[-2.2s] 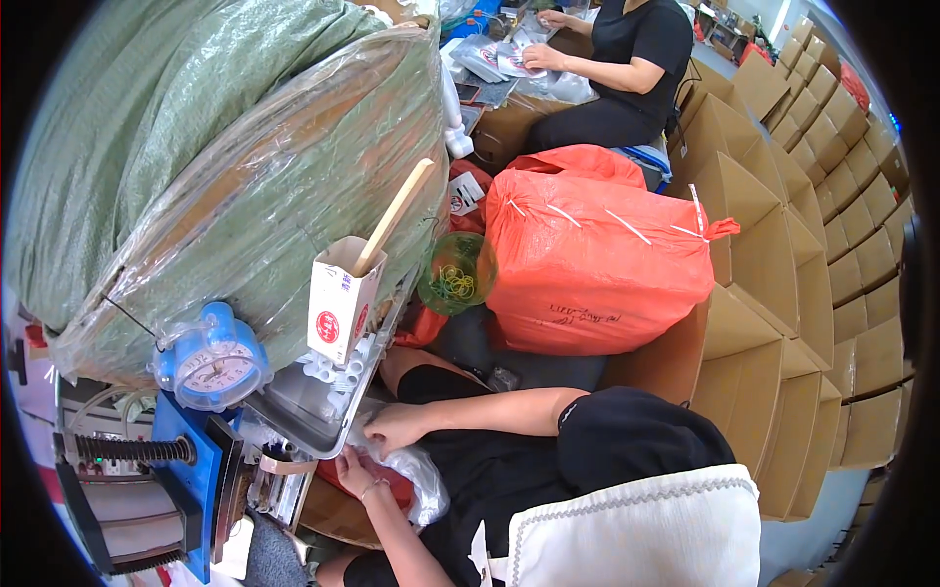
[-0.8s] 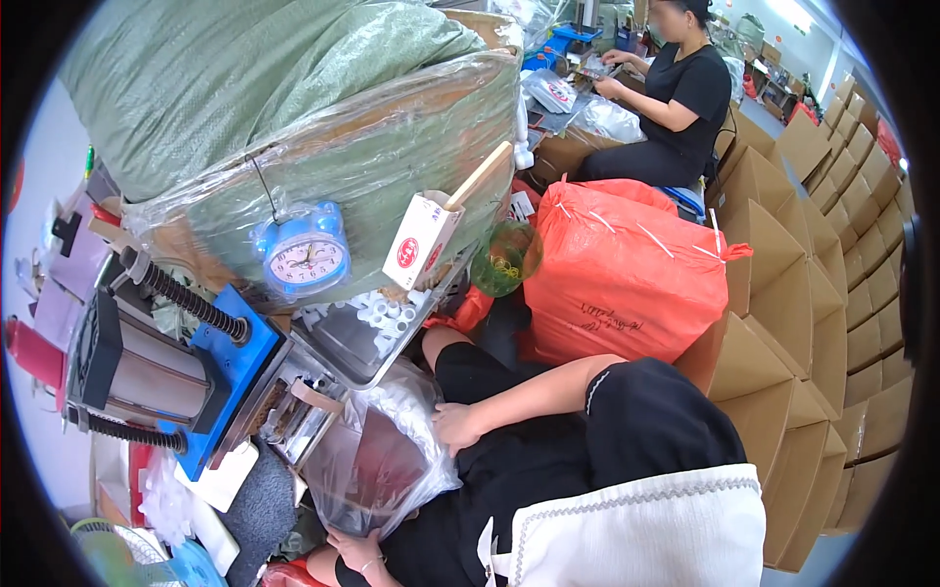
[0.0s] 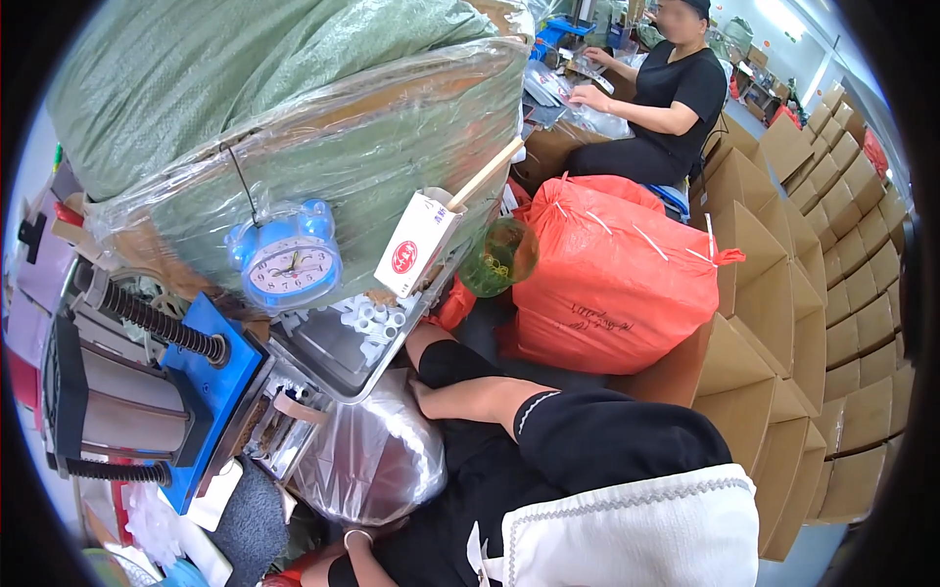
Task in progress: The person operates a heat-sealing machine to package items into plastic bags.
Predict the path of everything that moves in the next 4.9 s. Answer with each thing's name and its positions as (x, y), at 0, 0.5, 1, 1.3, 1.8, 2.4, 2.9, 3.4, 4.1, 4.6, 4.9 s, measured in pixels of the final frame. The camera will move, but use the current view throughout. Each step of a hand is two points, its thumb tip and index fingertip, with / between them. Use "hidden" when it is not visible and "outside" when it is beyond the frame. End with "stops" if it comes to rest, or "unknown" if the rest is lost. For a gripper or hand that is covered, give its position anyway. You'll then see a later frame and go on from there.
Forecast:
large clear plastic liner bag: (370, 452) (376, 467) (379, 477) (394, 456) (383, 464) (368, 457) stops
white plastic spout: hidden hidden hidden hidden hidden hidden hidden (360, 296) (352, 483) (394, 569) (382, 574)
left hand: (357, 512)/(338, 525) (292, 487)/(292, 495) (326, 497)/(315, 491) (327, 466)/(320, 463) (386, 484)/(355, 473) (393, 523)/(369, 518) outside outside outside outside outside
right hand: (406, 400)/(402, 393) (366, 380)/(365, 369) (352, 409)/(343, 388) (349, 372)/(336, 354) (372, 404)/(357, 380) (370, 337)/(360, 321) (356, 308)/(341, 296) (341, 299)/(344, 287) (347, 476)/(337, 474) (370, 584)/(381, 585) outside

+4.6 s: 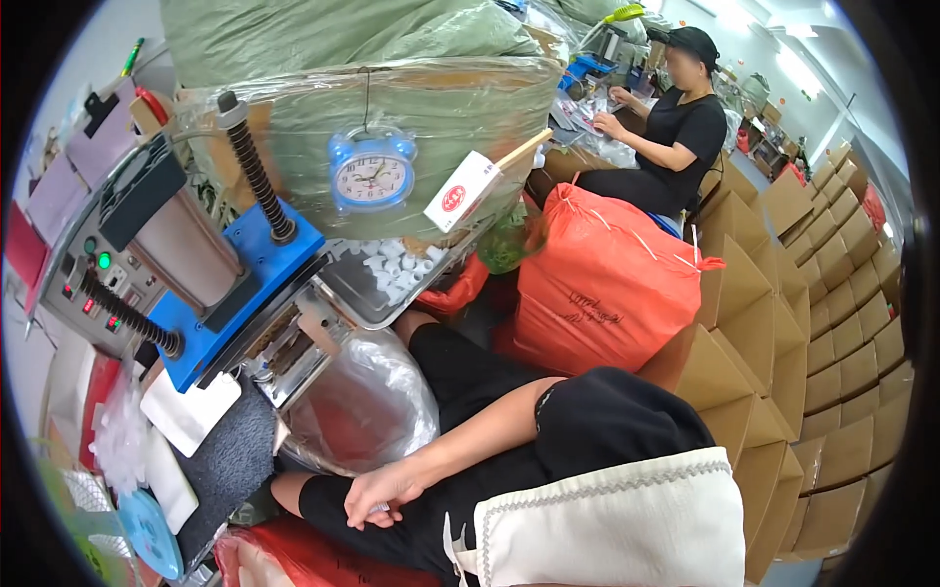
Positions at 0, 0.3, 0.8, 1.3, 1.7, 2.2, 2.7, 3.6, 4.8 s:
stack of translucent pouches: (260, 564) (250, 546) (412, 413) (433, 465) (394, 463) (355, 483) (281, 494) (196, 421) (193, 405)
white plastic spout: (380, 509) (365, 515) (408, 482) (454, 441) (518, 328) hidden hidden hidden (321, 367)
left hand: outside outside (393, 500)/(351, 486) (402, 484)/(404, 460) (369, 509)/(336, 494) (348, 521)/(306, 516) (283, 526)/(249, 528) (217, 421)/(177, 405) (344, 395)/(347, 396)
right hand: (352, 522)/(362, 526) (327, 524)/(331, 539) (398, 434)/(379, 424) (416, 447)/(408, 458) (479, 312)/(481, 317) (526, 219)/(525, 220) (522, 234)/(529, 233) (428, 452)/(422, 455) (320, 357)/(309, 353)

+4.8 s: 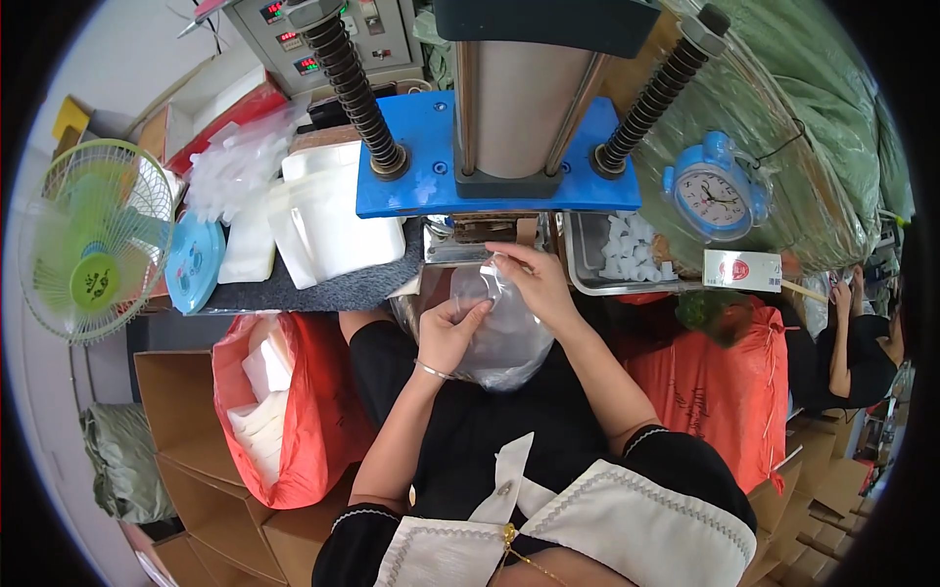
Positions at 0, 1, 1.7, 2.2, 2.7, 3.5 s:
clear plastic pouch: hidden (384, 290) (490, 309) (493, 280) (490, 292) hidden
clear plastic pouch: hidden hidden hidden hidden (374, 287) (492, 297)
white plastic spout: hidden (595, 223) (499, 272) hidden hidden hidden
white plastic spout: hidden hidden hidden hidden (574, 250) (498, 265)
left hand: (485, 305)/(485, 307) (403, 306)/(390, 290) (482, 315)/(475, 320) (471, 259)/(470, 269) (393, 309)/(389, 305) (479, 300)/(480, 301)
right hand: (497, 260)/(487, 246) (595, 225)/(596, 216) (505, 255)/(498, 247) (590, 240)/(585, 227) (566, 254)/(568, 234) (499, 258)/(496, 244)

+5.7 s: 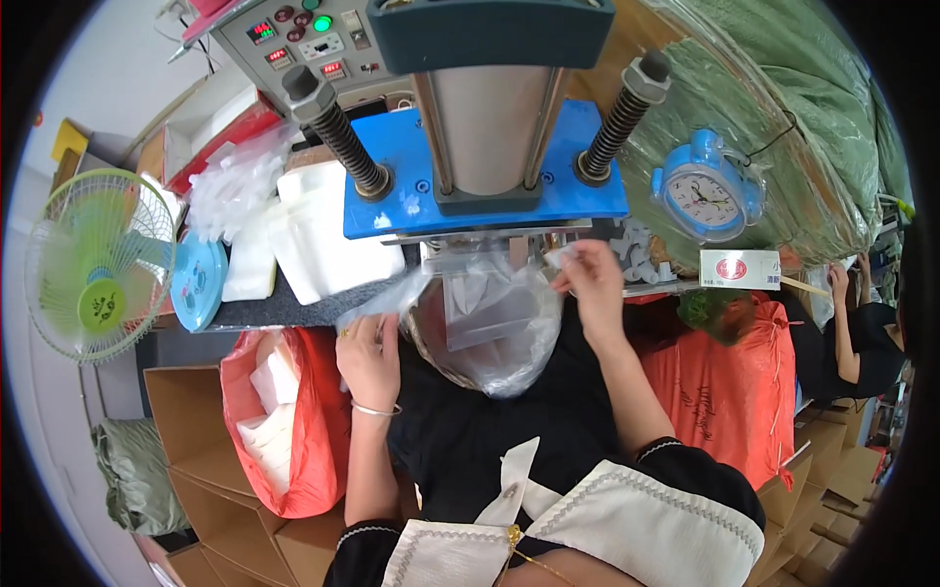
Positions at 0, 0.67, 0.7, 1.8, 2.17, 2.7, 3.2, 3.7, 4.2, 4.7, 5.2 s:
clear plastic pouch: (388, 299) (488, 295) (489, 297) hidden hidden hidden hidden hidden hidden hidden hidden
clear plastic pouch: hidden hidden hidden hidden hidden hidden (402, 294) (488, 308) (489, 298) (489, 298) hidden
clear plastic pouch: hidden hidden hidden hidden hidden hidden hidden hidden hidden (461, 300) (484, 300)
white plastic spout: hidden hidden hidden hidden hidden hidden (587, 240) (495, 267) hidden hidden hidden
left hand: (403, 323)/(390, 325) (462, 265)/(463, 279) (461, 268)/(460, 280) (485, 313)/(484, 311) (488, 308)/(487, 312) (427, 269)/(387, 247) (404, 313)/(397, 315) (480, 304)/(479, 306) (416, 273)/(372, 250) (452, 326)/(439, 327) (470, 270)/(473, 280)
right hand: (564, 258)/(566, 245) (604, 237)/(608, 225) (603, 241)/(605, 229) (509, 262)/(498, 248) (504, 269)/(496, 251) (583, 241)/(584, 224) (576, 246)/(577, 235) (506, 264)/(502, 251) (577, 231)/(578, 224) (531, 268)/(521, 242) (584, 235)/(587, 223)

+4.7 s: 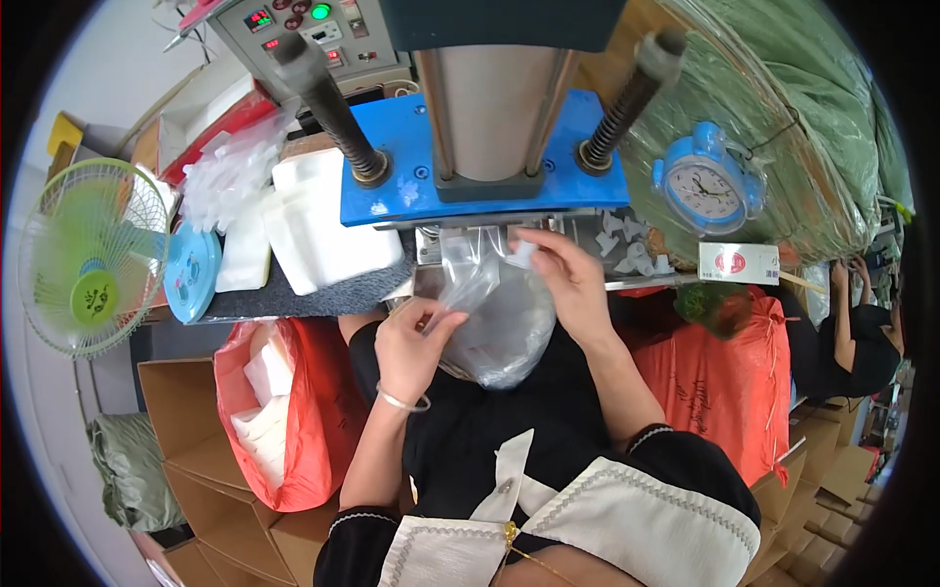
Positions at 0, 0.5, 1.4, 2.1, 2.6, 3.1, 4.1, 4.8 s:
clear plastic pouch: (464, 289) (486, 290) (468, 258) hidden hidden hidden hidden hidden
clear plastic pouch: hidden hidden (485, 303) (484, 279) (484, 279) hidden hidden hidden
clear plastic pouch: hidden hidden hidden (369, 260) (472, 302) (484, 287) hidden hidden
white plastic spout: (521, 254) (507, 245) (482, 230) hidden hidden hidden hidden hidden
white plastic spout: hidden hidden (488, 262) (485, 244) (482, 231) hidden hidden hidden
white plastic spout: hidden hidden hidden hidden (547, 255) (482, 234) (486, 242) hidden
white plastic spout: hidden hidden hidden hidden hidden hidden (489, 272) (482, 252)
left hand: (453, 315)/(440, 316) (472, 260)/(473, 270) (477, 309)/(472, 314) (416, 283)/(375, 254) (455, 319)/(446, 322) (472, 282)/(473, 295) (478, 305)/(468, 312) (411, 301)/(387, 275)
right hand: (534, 258)/(524, 232) (586, 228)/(590, 216) (499, 257)/(485, 243) (584, 234)/(580, 217) (553, 258)/(554, 248) (541, 242)/(543, 227) (503, 267)/(492, 261) (579, 217)/(581, 202)

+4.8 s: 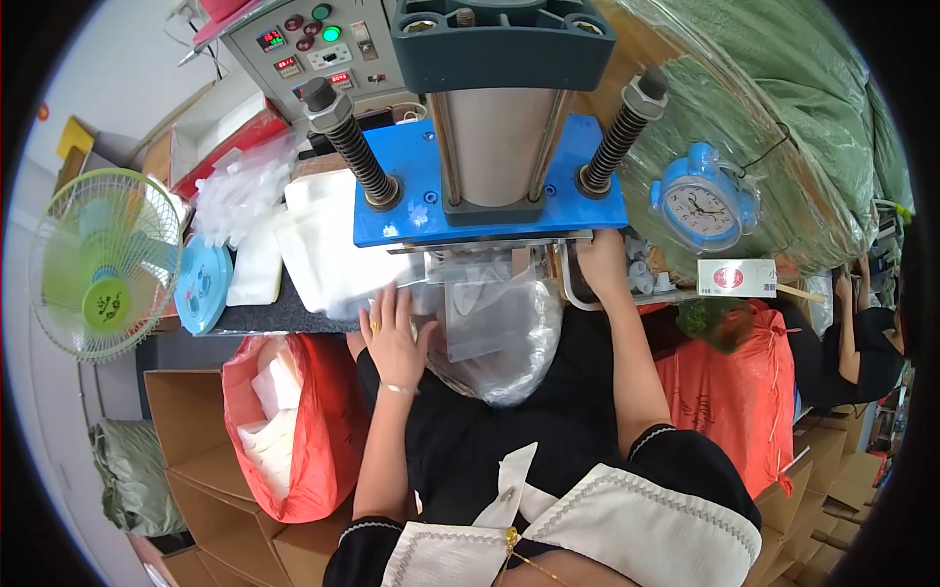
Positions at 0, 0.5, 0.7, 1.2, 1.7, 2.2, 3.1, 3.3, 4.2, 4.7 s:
clear plastic pouch: (374, 283) (491, 323) (494, 304) (487, 312) (487, 312) hidden hidden hidden hidden hidden
clear plastic pouch: hidden hidden hidden (378, 283) (492, 319) (506, 315) (497, 309) (497, 309) hidden hidden
clear plastic pouch: hidden hidden hidden hidden hidden hidden (379, 304) (467, 301) (495, 317) (490, 306)
white plastic spout: hidden (496, 292) (494, 255) (488, 253) (482, 250) hidden hidden hidden hidden hidden
white plastic spout: hidden hidden hidden hidden hidden hidden hidden (532, 279) (506, 280) hidden
left hand: (418, 316)/(394, 291) (482, 325)/(476, 330) (477, 296)/(475, 313) (413, 308)/(388, 282) (480, 320)/(476, 322) (489, 310)/(490, 317) (403, 325)/(393, 313) (443, 329)/(426, 335) (494, 323)/(491, 326) (432, 281)/(393, 261)
right hand: (581, 235)/(584, 220) (506, 282)/(497, 279) (539, 258)/(535, 247) (577, 249)/(585, 236) (502, 281)/(489, 267) (511, 272)/(502, 258) (578, 245)/(576, 237) (537, 282)/(533, 274) (514, 275)/(510, 267) (584, 247)/(580, 229)

